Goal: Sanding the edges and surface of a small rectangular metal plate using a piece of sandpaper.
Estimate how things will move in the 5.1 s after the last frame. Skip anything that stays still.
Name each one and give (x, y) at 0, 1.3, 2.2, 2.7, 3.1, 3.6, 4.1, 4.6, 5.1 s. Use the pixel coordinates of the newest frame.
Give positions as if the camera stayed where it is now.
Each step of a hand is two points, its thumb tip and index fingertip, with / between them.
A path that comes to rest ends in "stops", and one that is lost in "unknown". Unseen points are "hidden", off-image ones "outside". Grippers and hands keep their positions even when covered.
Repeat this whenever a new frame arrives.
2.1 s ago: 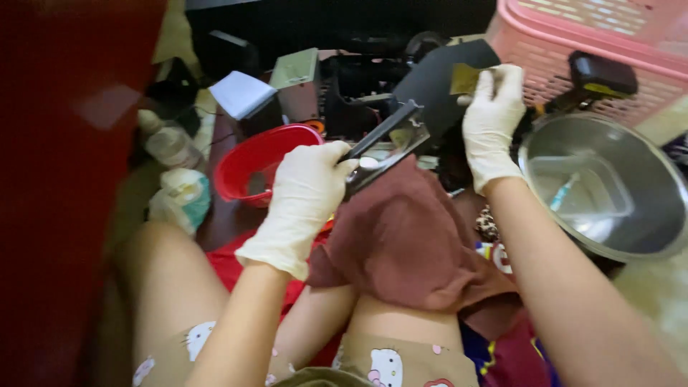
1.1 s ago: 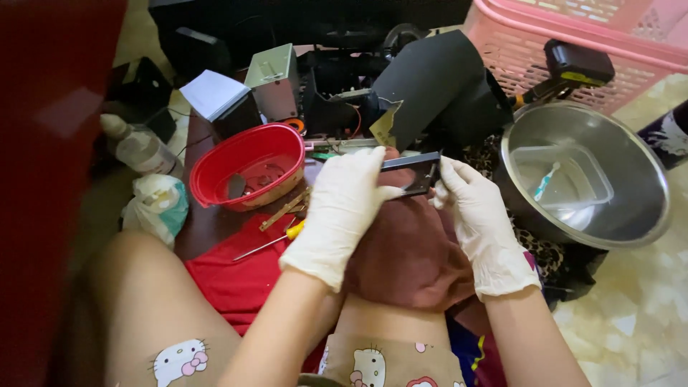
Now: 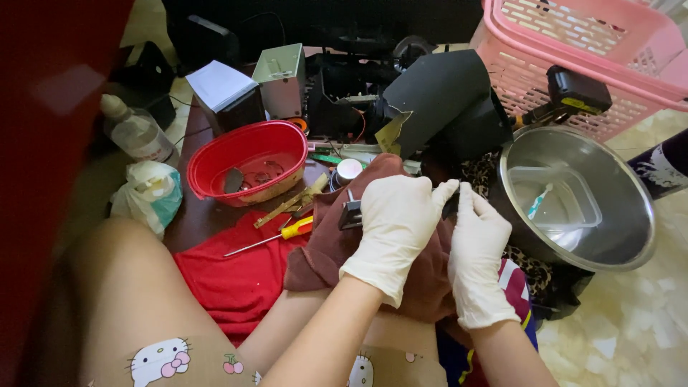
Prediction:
small piece of sandpaper: (454, 196) (452, 181) (454, 177) (444, 185) (435, 183) (443, 192) (449, 187) (446, 173) (445, 167)
left hand: (454, 185)/(421, 207) (453, 190)/(418, 205) (451, 194)/(419, 204) (446, 180)/(416, 196) (440, 188)/(416, 196) (453, 183)/(420, 195) (447, 182)/(415, 196) (447, 185)/(414, 192) (438, 184)/(411, 188)
right hand: (469, 188)/(459, 190) (470, 176)/(458, 164) (470, 178)/(465, 161) (458, 184)/(454, 165) (447, 193)/(451, 177) (460, 189)/(451, 176) (461, 184)/(458, 165) (458, 175)/(453, 159) (449, 171)/(449, 155)

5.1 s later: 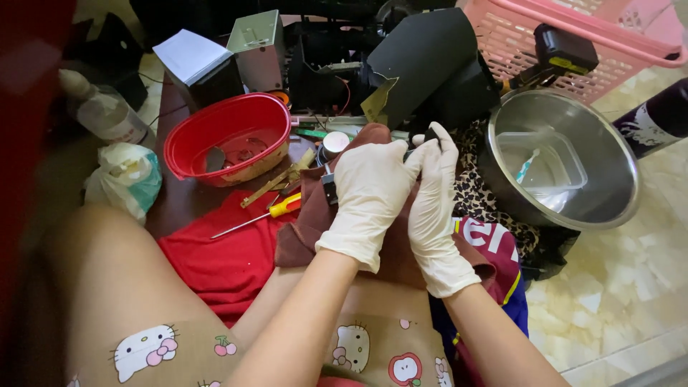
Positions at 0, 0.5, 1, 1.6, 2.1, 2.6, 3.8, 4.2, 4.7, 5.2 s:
small piece of sandpaper: (431, 138) (442, 142) (435, 153) (429, 157) stops
right hand: (436, 142)/(435, 125) (435, 141)/(446, 120) (431, 154)/(439, 133) (422, 156)/(431, 139) (444, 151)/(436, 136) (457, 148)/(432, 134) (452, 153)/(428, 142) (434, 159)/(426, 147) (452, 151)/(441, 130) (439, 157)/(426, 139)

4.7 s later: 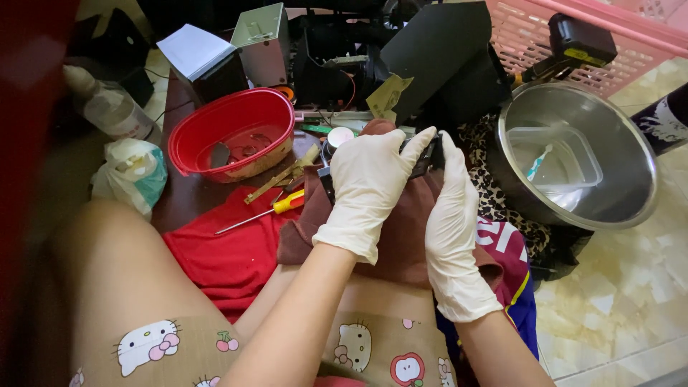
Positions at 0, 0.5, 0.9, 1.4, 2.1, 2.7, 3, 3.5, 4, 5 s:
rectangular metal plate with round holes: (378, 170) (377, 171) (378, 170) (379, 167) (379, 170) (379, 172) (379, 172) (382, 173) (397, 174) (385, 178)
small piece of sandpaper: (436, 151) (432, 151) (433, 141) (428, 131) (421, 131) (425, 142) (425, 148) (428, 152) (437, 160) hidden
left hand: (432, 144)/(393, 158) (431, 141)/(393, 158) (428, 141)/(391, 159) (417, 133)/(388, 159) (417, 146)/(393, 161) (423, 139)/(392, 164) (426, 143)/(393, 171) (434, 140)/(398, 156) (421, 123)/(384, 125) (380, 113)/(394, 128)
right hand: (459, 146)/(448, 124) (446, 152)/(432, 134) (441, 146)/(441, 122) (446, 119)/(424, 122) (426, 106)/(420, 112) (432, 112)/(422, 124) (435, 121)/(429, 139) (427, 130)/(424, 147) (450, 138)/(440, 151) (382, 147)/(391, 163)

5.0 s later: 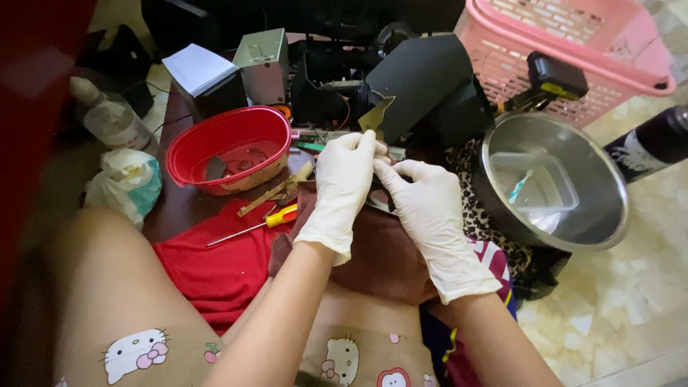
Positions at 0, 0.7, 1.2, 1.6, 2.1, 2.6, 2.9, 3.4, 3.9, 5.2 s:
rectangular metal plate with round holes: (376, 196) (383, 198) (387, 197) (386, 196) (384, 196) (386, 196) (387, 196) (390, 197) (389, 196) (397, 198)
small piece of sandpaper: hidden (385, 167) (391, 173) (389, 171) (391, 176) (393, 179) (396, 182) (397, 180) (398, 179) (406, 181)
left hand: (373, 136)/(386, 150) (374, 129)/(372, 138) (374, 129)/(373, 142) (371, 128)/(376, 150) (370, 130)/(374, 152) (370, 133)/(377, 154) (375, 132)/(380, 154) (375, 133)/(379, 156) (376, 133)/(380, 157) (398, 139)/(391, 158)
right hand: (374, 166)/(382, 181) (373, 150)/(381, 153) (381, 149)/(383, 159) (380, 153)/(383, 150) (385, 156)/(390, 160) (384, 160)/(387, 156) (387, 161)/(391, 151) (385, 165)/(389, 157) (391, 162)/(399, 142) (401, 166)/(400, 163)

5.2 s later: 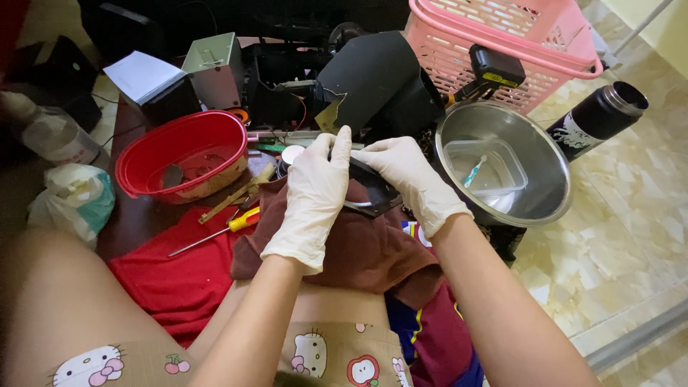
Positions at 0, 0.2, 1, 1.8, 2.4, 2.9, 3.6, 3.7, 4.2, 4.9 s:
rectangular metal plate with round holes: (357, 188) (357, 189) (360, 189) (361, 191) (350, 185) (337, 179) (342, 206) (341, 201) (348, 186) (353, 190)
small piece of sandpaper: (365, 172) (370, 172) (371, 173) (369, 179) (368, 176) (363, 182) (367, 183) (361, 184) (336, 199) (348, 196)
left hand: (348, 130)/(347, 150) (349, 131)/(348, 151) (355, 132)/(353, 154) (349, 135)/(350, 153) (307, 105)/(325, 146) (299, 143)/(300, 174) (310, 167)/(318, 178) (312, 164)/(319, 173) (310, 151)/(315, 178) (320, 167)/(317, 179)
right hand: (359, 158)/(359, 155) (361, 148)/(367, 147) (354, 143)/(365, 152) (355, 158)/(359, 156) (358, 154)/(362, 142) (353, 152)/(355, 131) (367, 163)/(381, 146) (367, 168)/(378, 152) (326, 197)/(331, 176) (340, 204)/(336, 185)

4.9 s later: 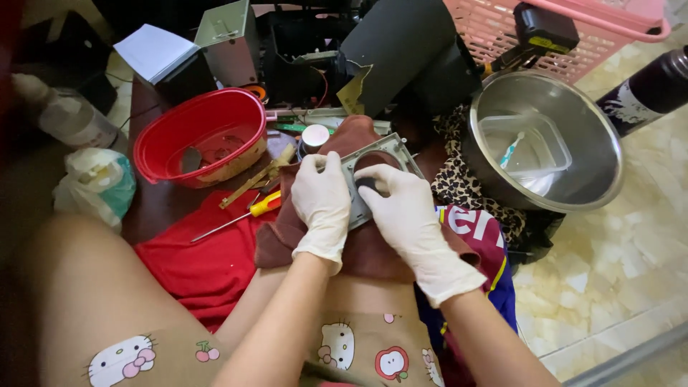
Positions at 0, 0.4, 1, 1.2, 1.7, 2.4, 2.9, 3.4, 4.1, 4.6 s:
rectangular metal plate with round holes: (371, 177) (377, 177) (372, 169) (359, 176) (368, 196) (358, 199) (364, 203) (370, 202) (371, 202) (376, 205)
small piece of sandpaper: (367, 186) (408, 159) (378, 175) (377, 182) (367, 179) (354, 175) (368, 174) (388, 178) (402, 179) (401, 182)
left hand: (336, 153)/(333, 166) (345, 146)/(347, 156) (339, 145)/(336, 146) (333, 142)/(330, 141) (370, 148)/(365, 147) (351, 148)/(350, 148) (360, 154)/(358, 151) (366, 155)/(364, 149) (363, 158)/(364, 155) (376, 162)/(377, 161)
right hand: (357, 194)/(353, 174) (412, 168)/(408, 146) (374, 182)/(361, 165) (376, 191)/(361, 179) (375, 173)/(366, 153) (352, 191)/(348, 156) (368, 191)/(367, 150) (382, 191)/(381, 157) (395, 193)/(393, 162) (391, 193)/(391, 164)

